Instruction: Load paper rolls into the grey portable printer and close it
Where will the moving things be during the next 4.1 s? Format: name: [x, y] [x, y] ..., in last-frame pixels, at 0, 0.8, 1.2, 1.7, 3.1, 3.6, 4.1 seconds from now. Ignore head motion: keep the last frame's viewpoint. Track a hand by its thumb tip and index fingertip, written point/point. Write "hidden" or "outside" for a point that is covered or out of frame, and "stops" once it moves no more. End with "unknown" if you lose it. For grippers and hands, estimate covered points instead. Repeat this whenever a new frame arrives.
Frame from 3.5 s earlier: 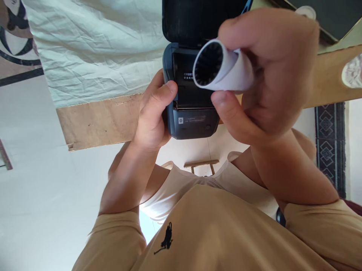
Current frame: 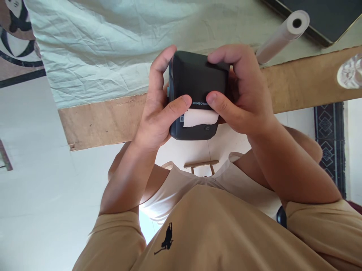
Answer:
grey portable printer: [198, 94] [197, 82] [193, 87] [192, 88] [198, 82] [196, 80] [190, 80]
thin paper roll with wide black core: [200, 117] [201, 112] [195, 112] [193, 113] [202, 97] [211, 95] [247, 68]
left hand: [187, 94]/[178, 54] [161, 66]/[191, 50] [156, 58]/[194, 59] [158, 68]/[184, 80] [190, 78]/[199, 86] [182, 74]/[195, 86] [167, 67]/[187, 75]
right hand: [209, 103]/[206, 64] [213, 96]/[207, 57] [204, 111]/[199, 58] [203, 119]/[195, 57] [212, 95]/[210, 90] [220, 106]/[215, 67] [223, 81]/[233, 79]

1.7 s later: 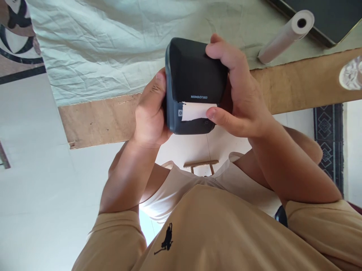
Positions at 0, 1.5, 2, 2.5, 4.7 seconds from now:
grey portable printer: [196, 86] [202, 81] [200, 78] [194, 78] [191, 88]
thin paper roll with wide black core: [196, 111] [206, 95] [216, 93] [252, 67] hidden
thick paper roll with narrow core: [287, 36] [287, 36] [287, 36] [287, 36] [202, 87]
left hand: [161, 65]/[188, 78] [195, 75]/[203, 85] [187, 72]/[199, 84] [172, 64]/[192, 73] [171, 76]/[185, 83]
right hand: [207, 118]/[200, 54] [215, 94]/[213, 89] [224, 105]/[220, 65] [227, 79]/[237, 78] [207, 95]/[196, 66]

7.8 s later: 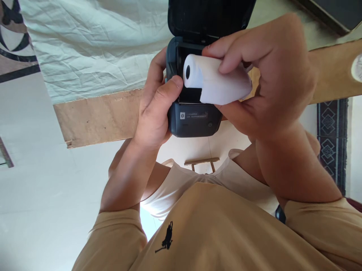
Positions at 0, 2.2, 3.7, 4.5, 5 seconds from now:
grey portable printer: [196, 79] [198, 82] [202, 85] stops
thick paper roll with narrow core: [216, 78] [206, 111] [202, 116] [202, 119] [201, 116]
left hand: [176, 77]/[190, 58] [196, 100]/[188, 33] [193, 74]/[199, 63] [194, 85]/[195, 64] [197, 81]/[197, 63]
right hand: [222, 91]/[213, 74] [240, 81]/[259, 109] [224, 81]/[241, 120] [215, 90]/[239, 120] [211, 93]/[240, 119]

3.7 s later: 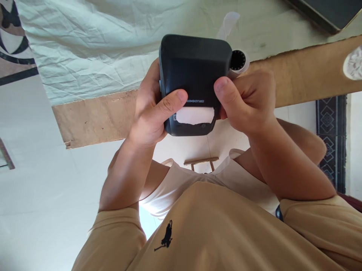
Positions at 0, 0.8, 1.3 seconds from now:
left hand: [183, 75]/[190, 64] [183, 85]/[186, 65] [186, 82]/[187, 64]
right hand: [214, 81]/[234, 119] [205, 90]/[233, 119] [202, 93]/[234, 118]

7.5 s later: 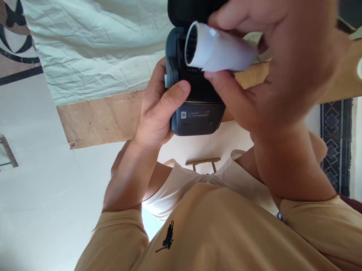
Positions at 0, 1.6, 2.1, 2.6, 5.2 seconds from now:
grey portable printer: [196, 79] [205, 81] [204, 83] [205, 82] hidden
thin paper roll with wide black core: [219, 49] [207, 111] [203, 116] [201, 113] [209, 90]
left hand: [185, 80]/[190, 63] [198, 111]/[187, 43] [194, 82]/[194, 56] [163, 57]/[200, 66] unknown

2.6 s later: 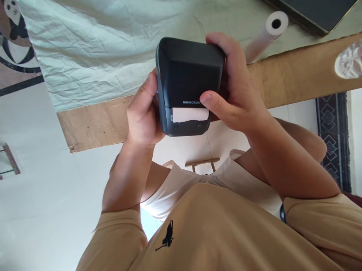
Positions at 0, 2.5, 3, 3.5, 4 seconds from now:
grey portable printer: [189, 86] hidden [184, 82] [180, 76] [179, 76]
thin paper roll with wide black core: [190, 114] [197, 93] [204, 85] [252, 61] [228, 65]
right hand: [201, 101]/[201, 44] [206, 101]/[204, 84] [212, 101]/[200, 60] [220, 78]/[233, 75] [222, 86]/[221, 44]

